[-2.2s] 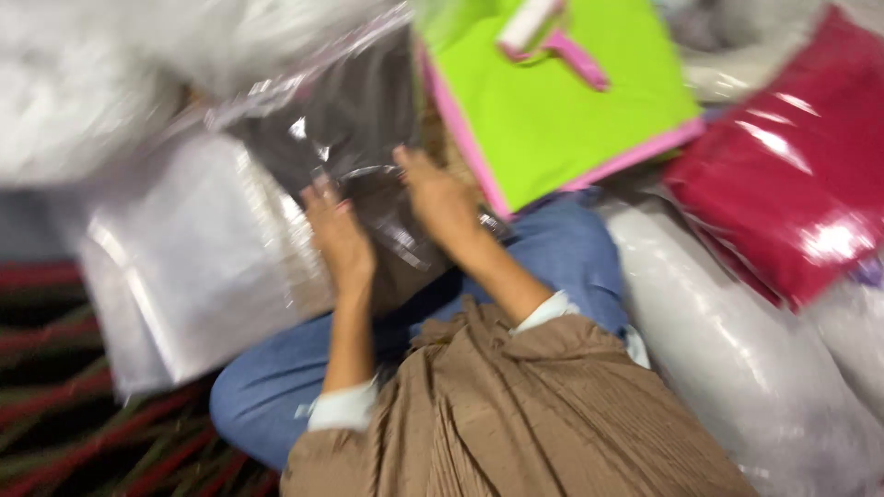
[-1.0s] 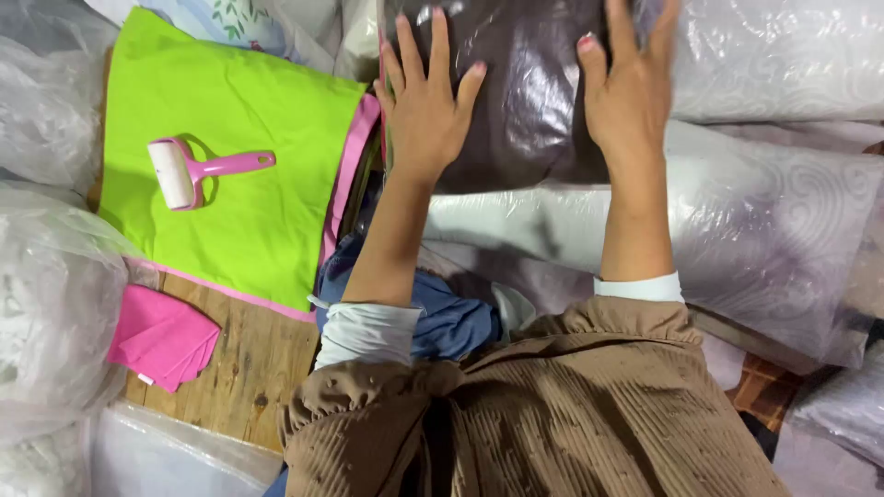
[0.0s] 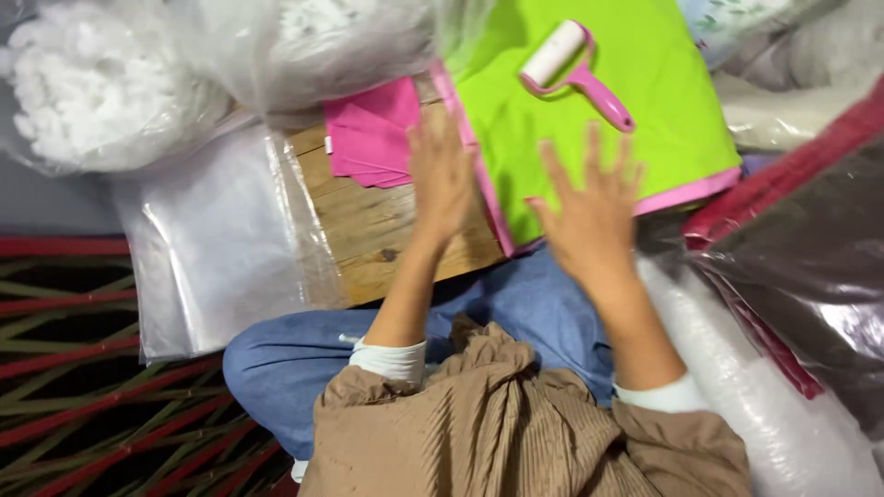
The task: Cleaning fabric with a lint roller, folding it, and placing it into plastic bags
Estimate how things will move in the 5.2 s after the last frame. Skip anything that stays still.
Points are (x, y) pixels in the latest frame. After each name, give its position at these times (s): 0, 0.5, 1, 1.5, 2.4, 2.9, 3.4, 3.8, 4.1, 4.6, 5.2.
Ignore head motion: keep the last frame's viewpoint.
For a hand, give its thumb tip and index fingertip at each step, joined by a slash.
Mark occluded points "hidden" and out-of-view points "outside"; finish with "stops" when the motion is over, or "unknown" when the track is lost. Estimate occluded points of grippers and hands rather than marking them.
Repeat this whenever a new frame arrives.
pink lint roller: (575, 73) (575, 73) (577, 71) (443, 112) (288, 183) (356, 153) (327, 139) stops
small folded magenta cloth: (373, 134) (373, 134) (373, 134) (372, 132) (216, 161) (211, 195) stops
left hand: (482, 150)/(464, 108) (502, 141)/(498, 105) (541, 122)/(528, 95) (399, 151)/(369, 126) (203, 202)/(191, 202) (307, 204)/(285, 185) (532, 134)/(525, 100) (554, 140)/(541, 100) (559, 172)/(555, 138) (576, 152)/(564, 118) (538, 16)/outside
right hand: (529, 202)/(545, 145) (545, 119)/(566, 79) (585, 113)/(599, 95) (469, 146)/(478, 126) (239, 196)/(212, 178) (367, 181)/(364, 165) (544, 128)/(573, 87) (572, 187)/(570, 127) (590, 231)/(572, 172) (581, 150)/(579, 121) (553, 9)/outside

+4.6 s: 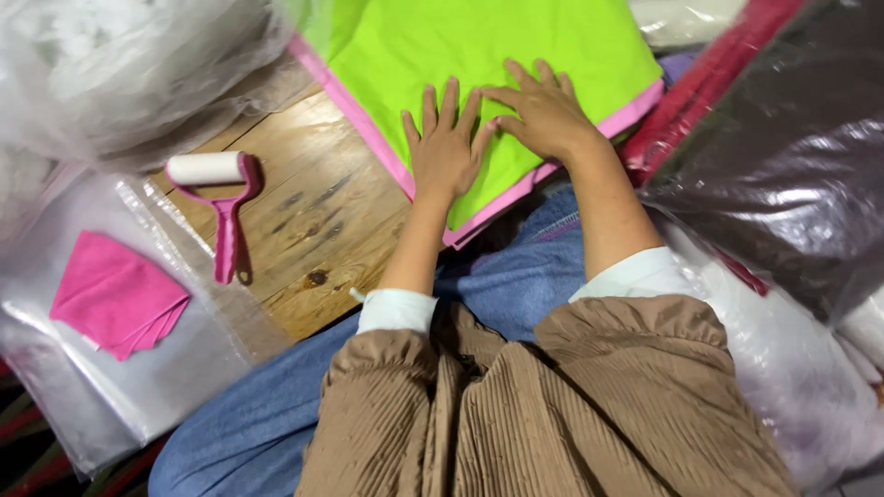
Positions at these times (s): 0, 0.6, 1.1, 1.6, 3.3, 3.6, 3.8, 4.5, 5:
lime green fabric cover: (477, 69) (477, 69) outside (510, 34) (475, 68) (346, 260) (275, 404) (278, 234) (332, 249)
left hand: (495, 126)/(471, 92) outside outside outside (218, 89)/(203, 73) outside outside (107, 271)/(108, 265) (236, 316)/(242, 307)
right hand: (500, 122)/(487, 91) outside outside outside outside outside (605, 21)/(602, 7) (351, 78)/(332, 75) (427, 167)/(429, 170)

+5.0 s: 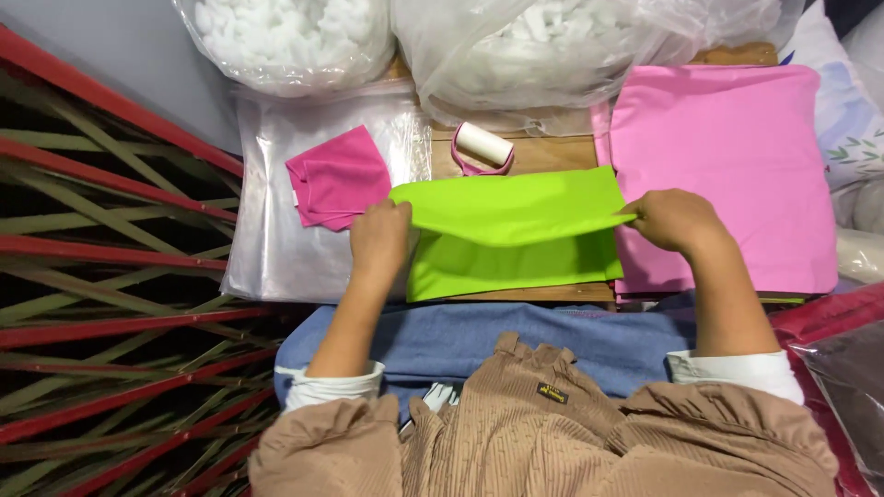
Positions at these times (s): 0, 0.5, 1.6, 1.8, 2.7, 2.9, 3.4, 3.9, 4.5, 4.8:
pink lint roller: (482, 155) (482, 155) (527, 129) (655, 155) (702, 172) (702, 172) (702, 172) (559, 173) (540, 225) (528, 250)
lime green fabric cover: (511, 228) (508, 225) (519, 234) (515, 221) (546, 238) (512, 192) (494, 185) stops
left hand: (396, 222)/(404, 220) (462, 177)/(460, 169) (491, 193)/(487, 179) (449, 243)/(453, 229) (346, 223)/(363, 195) (342, 110)/(359, 96) (424, 173)/(418, 143) (468, 207)/(461, 178) (440, 205)/(429, 171) (457, 218)/(443, 190)
right hand: (637, 221)/(630, 225) (519, 194)/(518, 181) (536, 152)/(535, 133) (657, 180)/(676, 152) (769, 221)/(747, 213) (694, 112)/(691, 103) (686, 193)/(721, 160) (592, 193)/(591, 169) (579, 237)/(575, 218) (567, 268)/(557, 247)

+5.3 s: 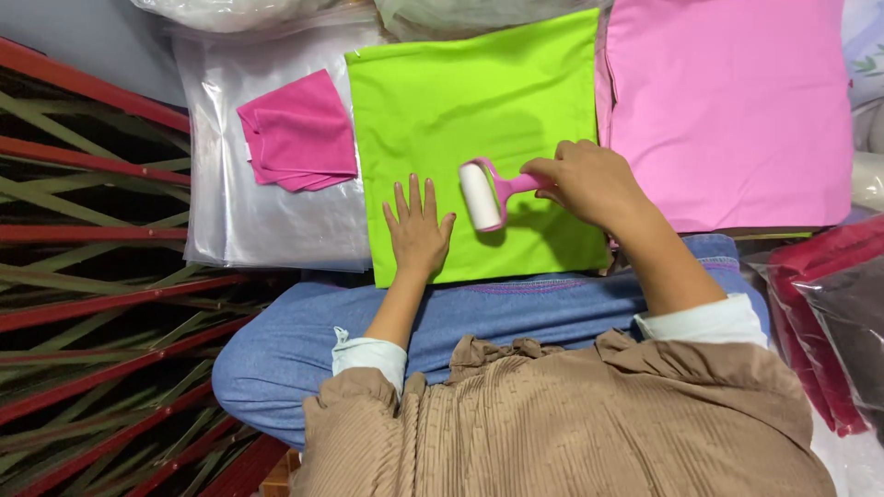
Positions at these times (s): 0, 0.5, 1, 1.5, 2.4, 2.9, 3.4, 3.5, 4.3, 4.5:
pink lint roller: (504, 189) (504, 107) (556, 9) outside (570, 159) (533, 233) (507, 201) (531, 190) (487, 88) (578, 69)
left hand: (453, 215)/(430, 184) (429, 163)/(407, 137) (398, 105)/(376, 78) (445, 49)/(435, 11) (430, 200)/(410, 171) (438, 207)/(416, 178) (439, 187)/(414, 162) (438, 184)/(414, 158) (434, 128)/(414, 102) (432, 153)/(409, 121)
right hand: (555, 190)/(544, 169) (552, 121)/(542, 102) (586, 49)/(588, 39) (608, 5)/outside (599, 174)/(596, 153) (574, 238)/(563, 212) (549, 205)/(539, 184) (567, 184)/(561, 165) (535, 107)/(529, 83) (602, 78)/(595, 57)

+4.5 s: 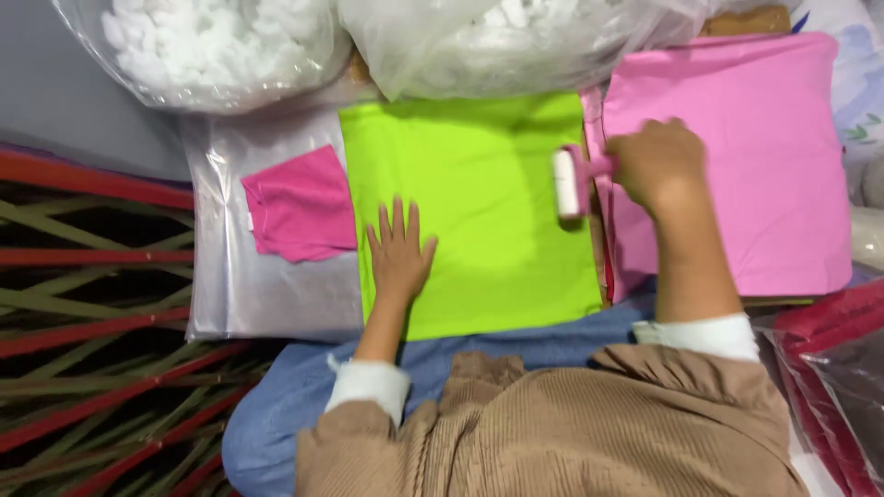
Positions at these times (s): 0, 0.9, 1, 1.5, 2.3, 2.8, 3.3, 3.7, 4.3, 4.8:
pink lint roller: (586, 174) (602, 108) (546, 142) (525, 217) (665, 204) (733, 151) stops
lime green fabric cover: (472, 215) (472, 215) (472, 215) (472, 215) (472, 215) (473, 203) (556, 274) (703, 311) (545, 234) (483, 200)
left hand: (436, 236)/(414, 204) (428, 145)/(412, 111) (433, 147)/(417, 117) (434, 260)/(415, 231) (479, 286)/(462, 262) (601, 243)/(602, 237) (566, 196)/(549, 209) (449, 244)/(442, 259) (270, 239)/(214, 174) (384, 126)/(378, 84)
right hand: (608, 176)/(601, 155) (621, 108)/(628, 105) (586, 151)/(586, 131) (579, 250)/(570, 225) (759, 277)/(765, 250) (586, 278)/(599, 279) (712, 314)/(721, 315) outside outside (746, 60)/(774, 16)

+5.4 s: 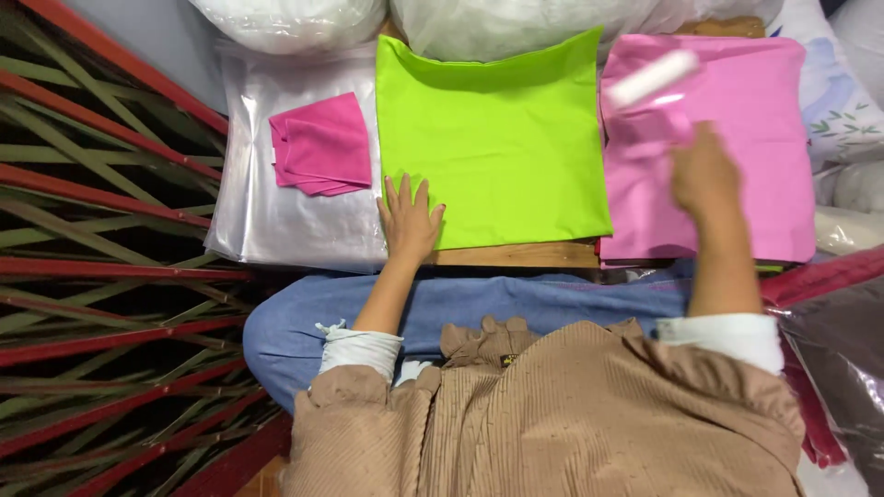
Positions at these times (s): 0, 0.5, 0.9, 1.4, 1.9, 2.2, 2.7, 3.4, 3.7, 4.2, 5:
pink lint roller: (666, 105) (579, 200) (579, 159) (539, 129) (498, 129) (568, 137) (568, 213) (554, 222) (493, 222) (483, 203) (484, 115)
left hand: (441, 206)/(423, 180) (431, 225)/(410, 197) (415, 203)/(392, 178) (421, 160)/(401, 137) (432, 152)/(412, 126) (420, 194)/(399, 171) (438, 225)/(416, 198) (433, 218)/(410, 194) (427, 229)/(403, 204) (425, 209)/(403, 184) (435, 127)/(419, 99)
right hand: (669, 142)/(678, 144) (592, 205)/(596, 188) (580, 164)/(588, 148) (554, 123)/(564, 110) (531, 124)/(531, 106) (582, 147)/(584, 126) (586, 218)/(587, 200) (588, 229)/(580, 208) (530, 224)/(526, 209) (514, 197)/(509, 179) (514, 98)/(514, 87)

